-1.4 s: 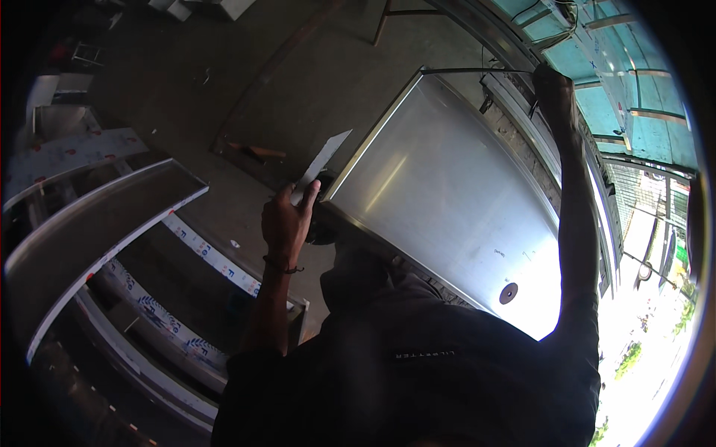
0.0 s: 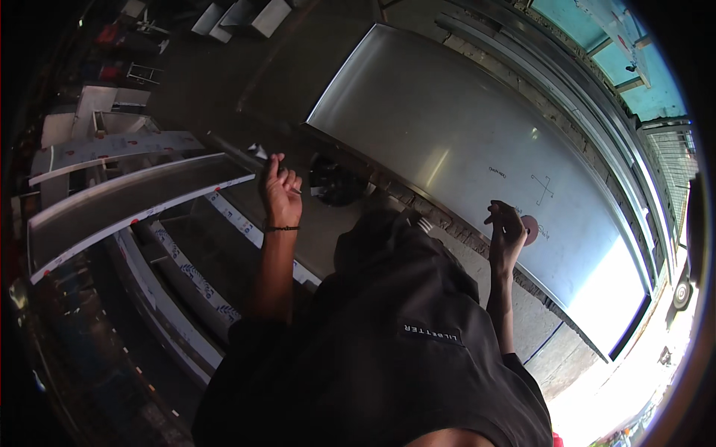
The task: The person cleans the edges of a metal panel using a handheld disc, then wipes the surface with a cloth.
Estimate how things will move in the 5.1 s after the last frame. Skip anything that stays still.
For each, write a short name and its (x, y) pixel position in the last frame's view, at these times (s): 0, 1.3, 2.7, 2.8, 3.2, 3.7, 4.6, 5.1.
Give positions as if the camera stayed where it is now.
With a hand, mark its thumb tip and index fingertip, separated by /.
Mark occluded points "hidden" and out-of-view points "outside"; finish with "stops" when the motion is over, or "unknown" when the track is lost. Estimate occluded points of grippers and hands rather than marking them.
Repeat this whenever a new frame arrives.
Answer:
round reddish abrasive disc: (528, 230) (528, 230) (523, 240) (527, 243) (501, 209) (353, 93) (337, 76) (367, 84)
flat metal strip with angled tip: (248, 159) hidden (493, 192) (505, 194) (510, 192) stops
left hand: (270, 157)/(280, 156) (322, 177)/(324, 182) (484, 199)/(481, 186) (491, 201)/(495, 181) (501, 205)/(498, 199) (352, 88)/(353, 88) (329, 84)/(339, 70) (361, 73)/(361, 69)
right hand: (493, 206)/(492, 202) (526, 243)/(528, 238) (528, 245)/(530, 242) (529, 247)/(531, 244) (510, 212)/(509, 211) (509, 215)/(519, 211) (510, 233)/(522, 236) (467, 144)/(473, 142)

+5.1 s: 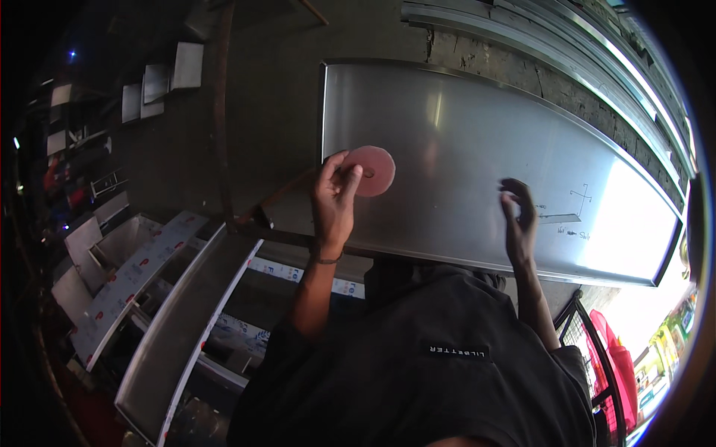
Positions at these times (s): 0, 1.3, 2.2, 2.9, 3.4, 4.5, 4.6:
round reddish abrasive disc: (368, 171) (399, 199) (406, 194) (403, 189) (402, 192) (392, 189) (391, 185)
left hand: (355, 165)/(349, 150) (314, 152)/(318, 129) (303, 104)/(318, 79) (307, 114)/(319, 85) (314, 202)/(313, 175) (324, 254)/(326, 230) (330, 248)/(331, 223)
right hand: (504, 198)/(507, 184) (408, 200)/(403, 182) (418, 195)/(412, 178) (414, 189)/(410, 174) (413, 191)/(411, 176) (397, 184)/(396, 171) (395, 181)/(395, 169)

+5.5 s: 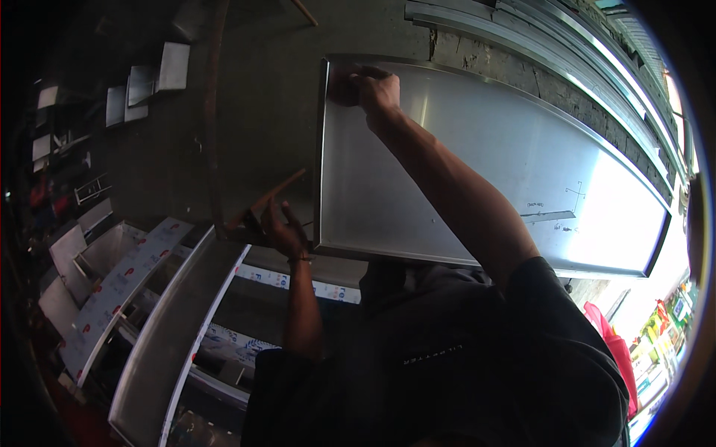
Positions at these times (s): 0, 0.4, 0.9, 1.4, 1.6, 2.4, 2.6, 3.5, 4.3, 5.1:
round reddish abrasive disc: (346, 86) (341, 90) (340, 87) (343, 90) (340, 98) (341, 103) (343, 89) (340, 87) (345, 87) (339, 114)
right hand: (351, 79)/(357, 72) (344, 78)/(343, 75) (343, 76)/(338, 75) (344, 79)/(340, 76) (343, 87)/(339, 83) (343, 91)/(344, 84) (343, 82)/(345, 76) (338, 81)/(336, 81) (342, 81)/(341, 80) (340, 111)/(336, 110)

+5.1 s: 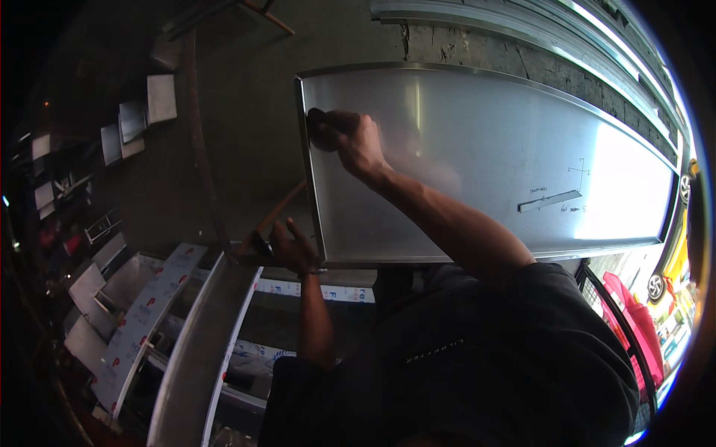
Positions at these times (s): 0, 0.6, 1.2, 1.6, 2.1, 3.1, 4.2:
round reddish abrasive disc: (324, 130) (334, 115) (325, 146) (327, 140) (326, 137) (328, 149) (333, 193)
right hand: (324, 128)/(321, 126) (332, 106)/(334, 99) (326, 143)/(326, 137) (325, 138)/(326, 131) (324, 139)/(325, 134) (328, 144)/(327, 141) (332, 178)/(334, 172)

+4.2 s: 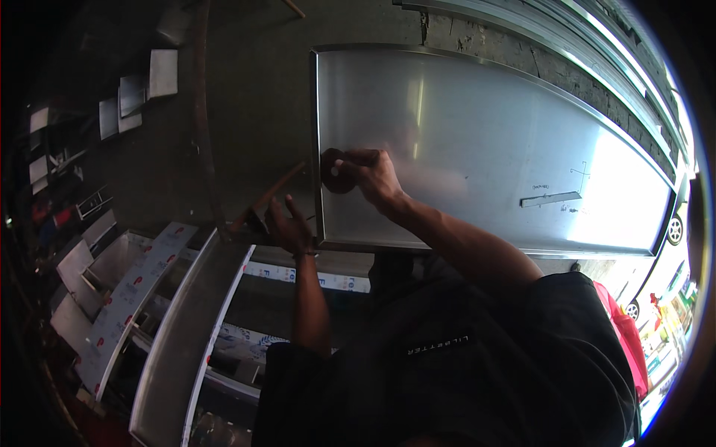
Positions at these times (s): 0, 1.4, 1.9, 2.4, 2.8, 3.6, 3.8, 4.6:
round reddish abrasive disc: (338, 170) (337, 185) (342, 204) (341, 208) (341, 201) (336, 143) (334, 136) (334, 114)
right hand: (338, 154)/(340, 149) (338, 185)/(336, 179) (340, 192)/(337, 189) (340, 192)/(337, 186) (342, 180)/(338, 175) (339, 134)/(336, 129) (336, 122)/(334, 122) (337, 93)/(337, 90)

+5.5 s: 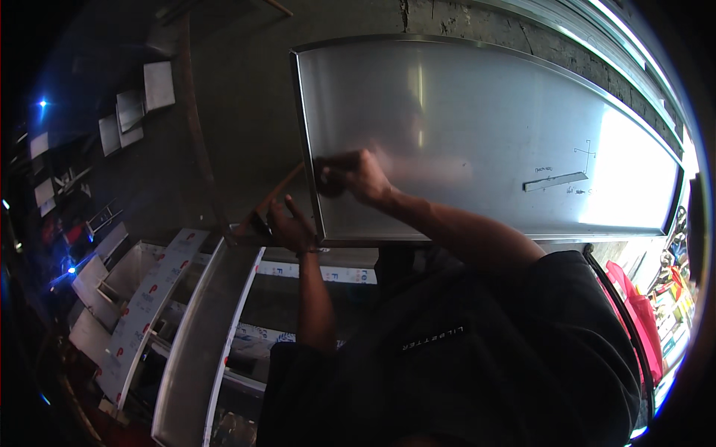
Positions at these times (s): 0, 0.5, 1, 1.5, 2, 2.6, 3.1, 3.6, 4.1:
round reddish abrasive disc: (330, 178) (330, 167) (324, 160) (326, 156) (326, 141) (339, 204) (329, 203) (323, 163) (308, 101)
right hand: (326, 163)/(323, 157) (330, 153)/(327, 152) (326, 151)/(322, 147) (327, 149)/(324, 144) (331, 137)/(326, 139) (333, 189)/(328, 181) (331, 186)/(328, 179) (321, 155)/(317, 158) (307, 95)/(303, 97)

